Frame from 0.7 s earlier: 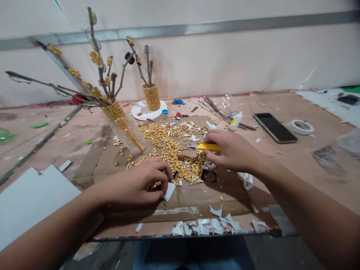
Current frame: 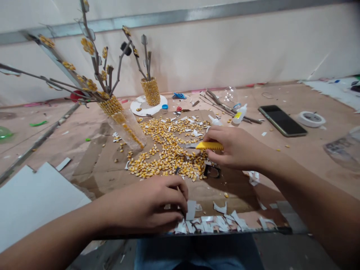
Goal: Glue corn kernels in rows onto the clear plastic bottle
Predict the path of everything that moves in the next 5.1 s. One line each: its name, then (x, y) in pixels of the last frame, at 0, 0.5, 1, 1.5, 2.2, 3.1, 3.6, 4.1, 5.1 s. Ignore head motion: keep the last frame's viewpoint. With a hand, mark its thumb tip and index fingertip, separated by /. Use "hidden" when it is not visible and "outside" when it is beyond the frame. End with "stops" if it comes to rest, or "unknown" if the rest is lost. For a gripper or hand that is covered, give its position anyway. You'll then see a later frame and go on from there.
yellow utility knife: (208, 146) (206, 148) (207, 147) (208, 143) (207, 139) (195, 174) (199, 166) (198, 167) (211, 145)
left hand: (178, 210)/(184, 218) (179, 181)/(177, 187) (178, 179)/(176, 184) (177, 180)/(176, 185) (178, 179)/(174, 184) (192, 175)/(183, 172) (182, 164)/(173, 167) (180, 163)/(174, 169) (134, 138)/(120, 110)
right hand: (207, 150)/(207, 148) (205, 152)/(206, 149) (206, 152)/(206, 149) (208, 148)/(208, 144) (207, 145)/(206, 139) (189, 174)/(190, 172) (183, 174)/(204, 170) (182, 177)/(202, 171) (189, 153)/(192, 156)

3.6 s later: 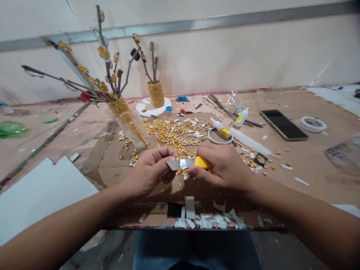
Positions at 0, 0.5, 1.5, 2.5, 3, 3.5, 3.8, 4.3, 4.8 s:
yellow utility knife: (200, 162) (199, 163) (211, 143) (214, 146) (216, 145) (216, 148) (216, 149) (205, 143) (196, 149)
clear plastic bottle with rows of corn kernels: (135, 129) (135, 129) (135, 129) (177, 169) (179, 171) (181, 172) (181, 172) (146, 129) (139, 129)
left hand: (184, 160)/(176, 163) (182, 159)/(176, 165) (141, 135)/(130, 109) (181, 174)/(179, 147) (181, 177)/(182, 149) (185, 179)/(184, 149) (185, 180)/(184, 148) (153, 135)/(141, 109) (145, 132)/(134, 106)
right hand: (184, 169)/(204, 168) (183, 172)/(203, 169) (191, 151)/(194, 154) (194, 154)/(195, 156) (192, 157)/(197, 159) (194, 157)/(201, 164) (194, 158)/(201, 165) (202, 148)/(209, 152) (201, 155)/(198, 157)

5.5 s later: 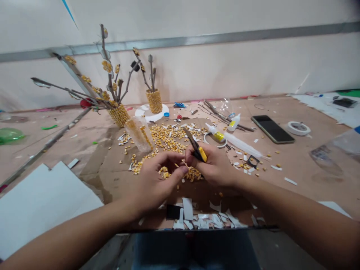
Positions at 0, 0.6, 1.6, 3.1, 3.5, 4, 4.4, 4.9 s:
yellow utility knife: (199, 150) (197, 164) (198, 154) (206, 150) (202, 158) (205, 158) (206, 156) (205, 163)
clear plastic bottle with rows of corn kernels: (140, 135) (140, 135) (140, 135) (159, 152) (175, 170) (176, 172) stops
left hand: (184, 165)/(183, 160) (184, 164)/(177, 165) (175, 174)/(173, 177) (162, 154)/(157, 132) (179, 179)/(176, 151) (182, 182)/(178, 153) (182, 182)/(180, 153) (184, 184)/(179, 153)
right hand: (181, 158)/(188, 162) (190, 176)/(197, 171) (189, 155)/(206, 163) (189, 155)/(187, 156) (187, 164)/(190, 165) (189, 162)/(203, 172) (188, 164)/(194, 170) (189, 169)/(201, 177)

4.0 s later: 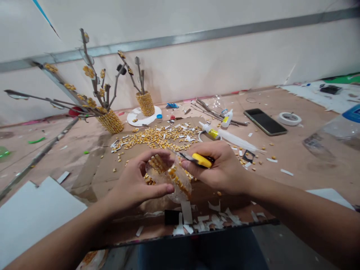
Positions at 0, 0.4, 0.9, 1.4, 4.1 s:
yellow utility knife: (199, 160) (199, 157) (198, 165) (199, 166) (190, 145)
clear plastic bottle with rows of corn kernels: (170, 177) (171, 178) (170, 178) (170, 178) (131, 142)
right hand: (182, 166)/(197, 174) (182, 167)/(188, 173) (183, 172)/(195, 180) (181, 175)/(195, 182) (187, 150)/(191, 152)

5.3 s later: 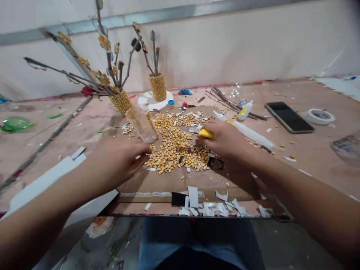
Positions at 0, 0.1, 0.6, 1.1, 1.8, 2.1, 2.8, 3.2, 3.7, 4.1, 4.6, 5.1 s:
yellow utility knife: (204, 133) (203, 135) (204, 137) (206, 158) (205, 149) (205, 148) (221, 123) (220, 148) (214, 129) (220, 134) (217, 143) (215, 144)
clear plastic bottle with rows of corn kernels: (143, 124) (143, 124) (143, 124) (143, 124) (143, 124) (143, 124) (143, 124) (143, 124) (145, 125) (177, 147) (183, 154) (186, 157)
right hand: (200, 137)/(205, 140) (200, 139)/(205, 141) (199, 141)/(207, 143) (200, 158)/(190, 152) (191, 154)/(210, 155) (191, 154)/(212, 155) (205, 128)/(213, 135) (195, 152)/(195, 153) (194, 138)/(195, 139) (200, 141)/(197, 144) (198, 147)/(194, 146) (199, 149)/(198, 149)

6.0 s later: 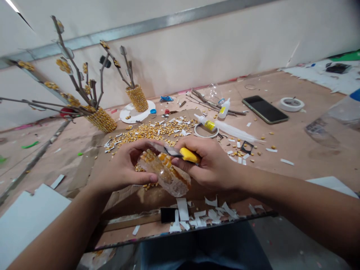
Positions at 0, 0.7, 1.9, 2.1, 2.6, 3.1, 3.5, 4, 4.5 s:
yellow utility knife: (186, 154) (198, 135) (174, 157) (176, 153) (185, 146) (184, 160) (184, 163) (197, 129) (192, 167)
clear plastic bottle with rows of corn kernels: (167, 173) (120, 137) (116, 142) stops
left hand: (163, 182)/(165, 152) (122, 141)/(114, 116) (114, 145)/(110, 132) (130, 151)/(130, 143) (171, 156)/(171, 156) (164, 156)/(165, 160) (166, 162)/(166, 166) (165, 165)/(164, 170) (174, 162)/(171, 164)
right hand: (174, 163)/(178, 165) (189, 141)/(197, 142) (177, 157)/(167, 158) (177, 155)/(172, 156) (162, 155)/(173, 157) (167, 173)/(189, 162) (167, 178)/(191, 164) (178, 134)/(197, 140) (176, 168)/(168, 166)

